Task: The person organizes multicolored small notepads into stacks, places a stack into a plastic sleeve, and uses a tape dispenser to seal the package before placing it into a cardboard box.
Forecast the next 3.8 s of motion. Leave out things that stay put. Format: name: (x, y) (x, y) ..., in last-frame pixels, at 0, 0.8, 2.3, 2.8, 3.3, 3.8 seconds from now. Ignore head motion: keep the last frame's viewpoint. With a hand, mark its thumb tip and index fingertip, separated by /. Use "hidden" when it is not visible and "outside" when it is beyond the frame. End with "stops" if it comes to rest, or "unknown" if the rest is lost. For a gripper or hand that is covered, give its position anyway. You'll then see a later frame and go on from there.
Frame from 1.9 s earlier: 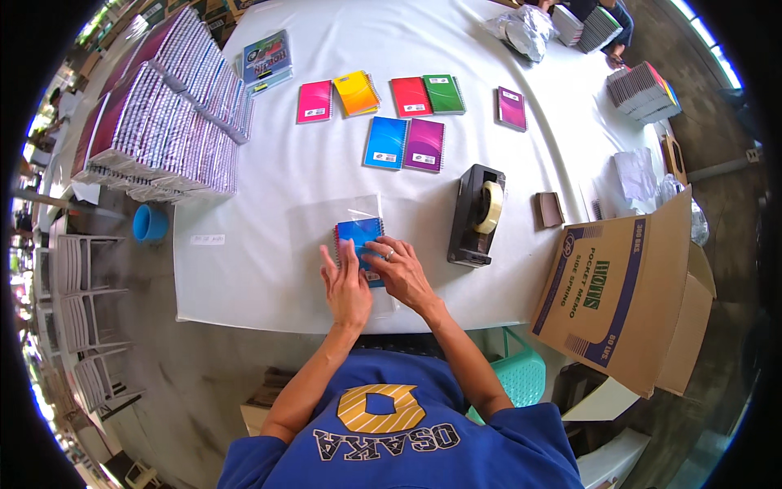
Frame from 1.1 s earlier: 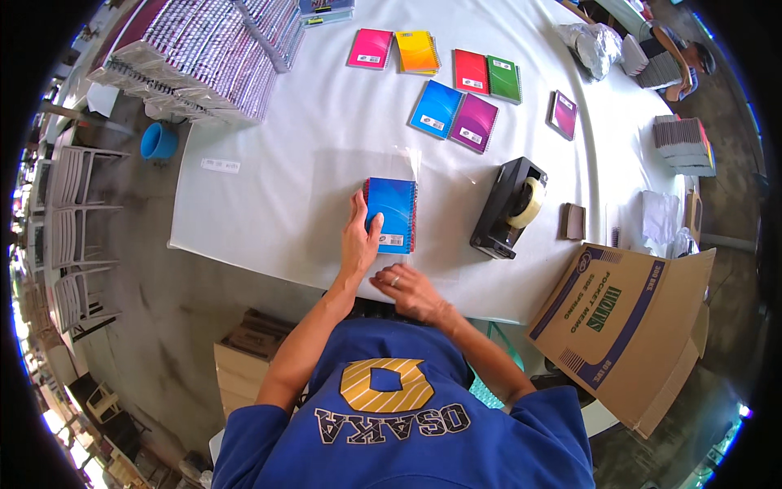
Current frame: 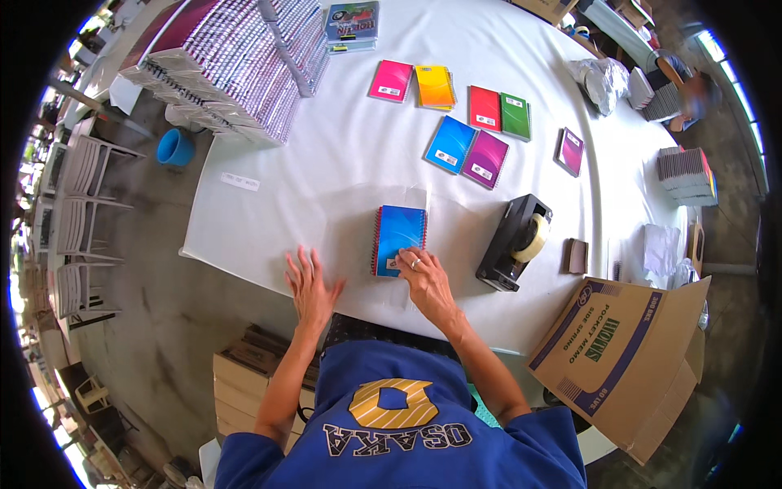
left hand: (335, 273)/(316, 249) (382, 311)/(391, 284) (335, 257)/(336, 251) (368, 241)/(384, 205) (384, 233)/(401, 235) (390, 236)/(409, 235)
right hand: (407, 274)/(399, 261) (386, 262)/(390, 261) (384, 285)/(398, 284) (392, 286)/(397, 283) (405, 265)/(402, 260) (416, 274)/(389, 254)

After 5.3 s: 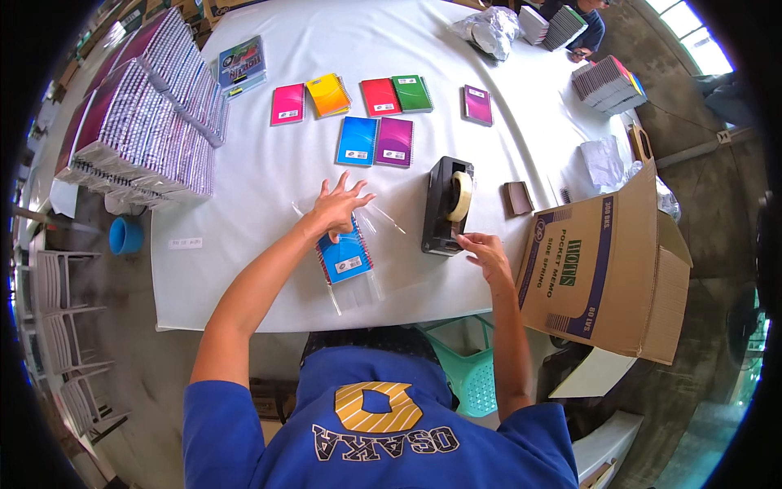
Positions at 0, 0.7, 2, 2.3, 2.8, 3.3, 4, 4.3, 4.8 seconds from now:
stack of small spiral notepads with blue cover: (343, 249) (340, 247) (345, 246) (346, 247) (334, 243) stops
clear plastic wrapping sleeve: (346, 256) (342, 254) (346, 248) (346, 249) (335, 246) stops
left hand: (333, 235)/(372, 195) (328, 245)/(366, 191) (313, 183)/(303, 165) (330, 242)/(321, 257) (329, 271)/(306, 232) (323, 270)/(319, 248) (319, 242)/(319, 215) (318, 249)/(329, 233) (311, 276)/(327, 233)
right hand: (458, 236)/(459, 240) (469, 272)/(475, 270) (347, 250)/(370, 232) (349, 245)/(364, 227) (341, 268)/(344, 220) (346, 262)/(341, 239) (338, 237)/(339, 222) (338, 238)/(332, 235) (376, 245)/(348, 238)

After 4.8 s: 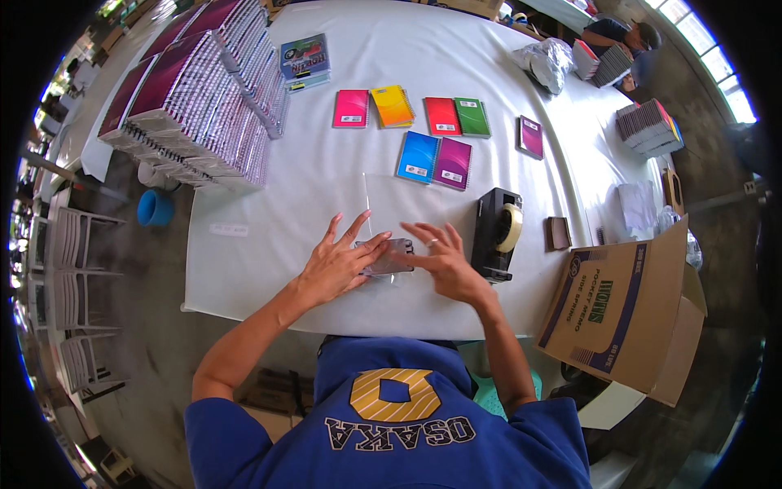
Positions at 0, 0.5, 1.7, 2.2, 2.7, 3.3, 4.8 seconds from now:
clear plastic wrapping sleeve: (387, 258) (386, 259) (393, 254) (397, 252) (378, 253) stops
left hand: (362, 284)/(386, 244) (359, 279)/(385, 247) (391, 264)/(399, 232) (320, 271)/(291, 231) (384, 282)/(356, 221) (340, 246)/(337, 219) (364, 269)/(367, 253)
right hand: (432, 262)/(407, 253) (504, 269)/(499, 266) (391, 274)/(402, 290) (369, 266)/(361, 251) (387, 277)/(386, 230) (414, 252)/(410, 255) (389, 264)/(389, 251)

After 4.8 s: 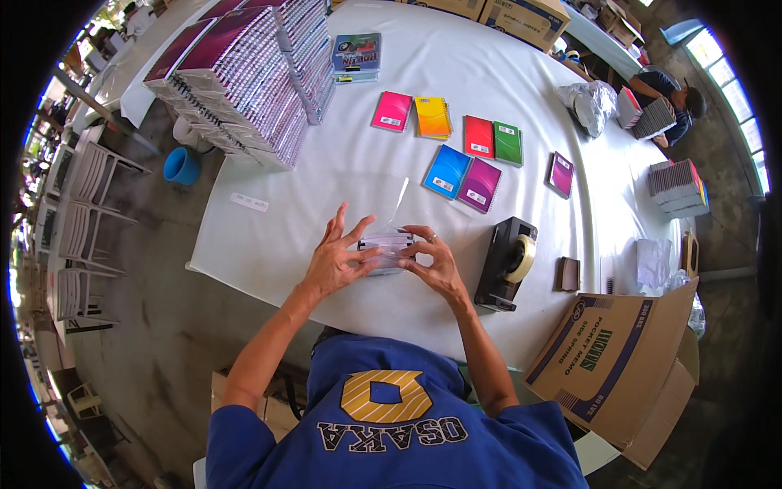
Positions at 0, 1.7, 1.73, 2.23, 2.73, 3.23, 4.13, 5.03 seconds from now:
left hand: (372, 267)/(379, 253) (382, 246)/(394, 236) (381, 250)/(394, 236) (371, 272)/(395, 238) (374, 268)/(402, 251) (374, 255)/(399, 244) (374, 254)/(402, 244) (400, 249)/(413, 232)
right hand: (398, 268)/(400, 255) (395, 249)/(395, 241) (396, 249)/(396, 242) (410, 267)/(396, 249) (392, 268)/(388, 279) (434, 293)/(429, 297) (476, 301)/(473, 312) (388, 268)/(385, 278)

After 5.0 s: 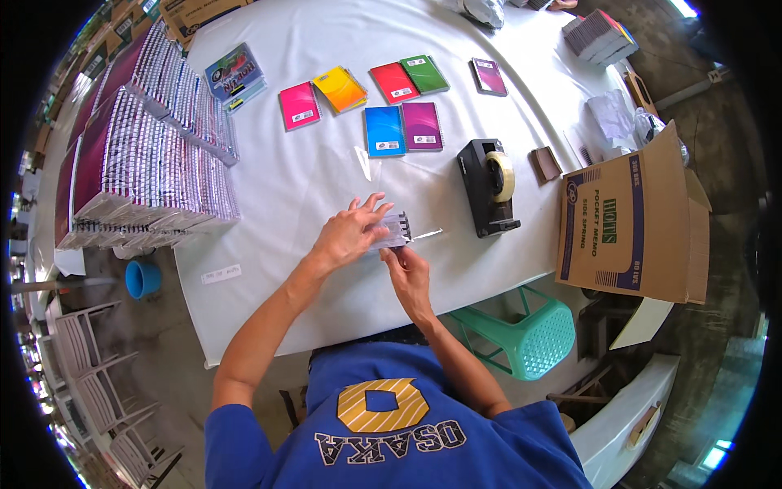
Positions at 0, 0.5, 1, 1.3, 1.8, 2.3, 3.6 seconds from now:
stack of small spiral notepads with blue cover: (386, 232) (387, 262) (173, 132) (172, 137) (325, 210) (395, 227) (390, 214)
clear plastic wrapping sleeve: (386, 232) (387, 262) (173, 132) (172, 137) (325, 210) (395, 227) (390, 214)
left hand: (386, 232)/(388, 208) (359, 247)/(363, 224) (374, 256)/(370, 227) (320, 243)/(307, 218) (245, 203)/(296, 169) (374, 212)/(365, 202) (363, 240)/(352, 217)
right hand: (385, 255)/(386, 265) (410, 256)/(402, 266) (219, 154)/(221, 130) (205, 174)/(199, 124) (365, 218)/(359, 214) (421, 240)/(414, 223) (419, 203)/(424, 184)

